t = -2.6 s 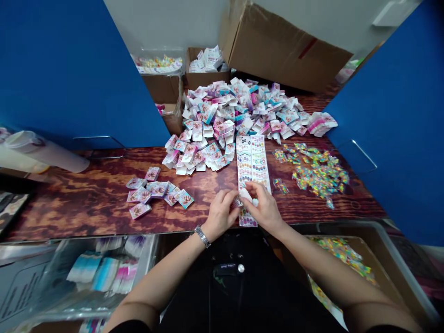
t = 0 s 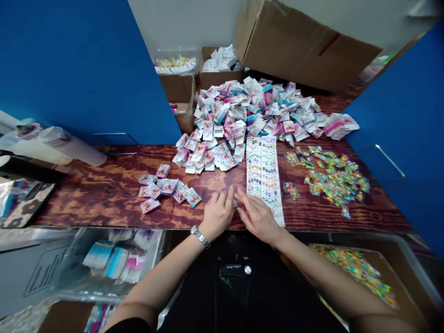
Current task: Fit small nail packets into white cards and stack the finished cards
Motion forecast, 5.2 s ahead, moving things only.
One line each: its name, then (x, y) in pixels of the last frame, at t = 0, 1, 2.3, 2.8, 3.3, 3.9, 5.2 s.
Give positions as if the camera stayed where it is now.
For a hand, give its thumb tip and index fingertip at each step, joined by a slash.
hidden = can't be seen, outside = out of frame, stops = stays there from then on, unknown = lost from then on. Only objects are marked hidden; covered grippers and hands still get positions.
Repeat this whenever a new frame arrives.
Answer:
white card with pink print: (235, 199) (181, 193) stops
white card with blue print: hidden hidden hidden hidden (224, 159) (236, 195) (244, 201)
nail sticker sheet: hidden (254, 185) (263, 198) (294, 192) (294, 193) (248, 197) hidden
small colourful nail packet: (293, 193) (293, 193) (293, 193) (290, 189) (287, 186) (247, 197) hidden
left hand: (232, 206)/(232, 189) (255, 192)/(262, 199) (255, 201)/(253, 196) (245, 192)/(247, 189) (238, 167)/(243, 159) (238, 184)/(232, 186) (237, 206)/(243, 194)
right hand: (241, 210)/(238, 190) (267, 201)/(260, 198) (271, 199)/(269, 197) (293, 193)/(295, 193) (294, 195)/(295, 190) (255, 202)/(248, 198) (249, 199)/(254, 192)

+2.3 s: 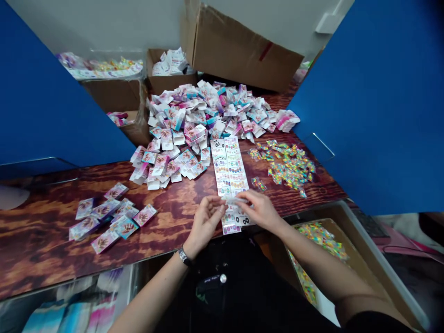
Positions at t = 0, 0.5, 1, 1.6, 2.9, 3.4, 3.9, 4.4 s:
white card with blue print: hidden hidden (189, 167) (206, 204) (215, 208) stops
nail sticker sheet: (232, 201) (261, 186) (260, 188) (217, 204) hidden hidden hidden hidden
small colourful nail packet: (262, 186) (257, 184) (254, 182) (216, 204) hidden hidden hidden hidden
left hand: (224, 207)/(222, 202) (215, 199)/(216, 195) (205, 173)/(209, 164) (205, 192)/(201, 195) (209, 214)/(213, 201) (212, 215)/(215, 201) (213, 217)/(218, 201) (216, 216)/(216, 205)
right hand: (239, 200)/(238, 198) (260, 187)/(262, 187) (261, 189)/(261, 184) (224, 207)/(217, 205) (219, 205)/(223, 197) (219, 208)/(219, 203) (220, 207)/(215, 200) (219, 209)/(217, 200)

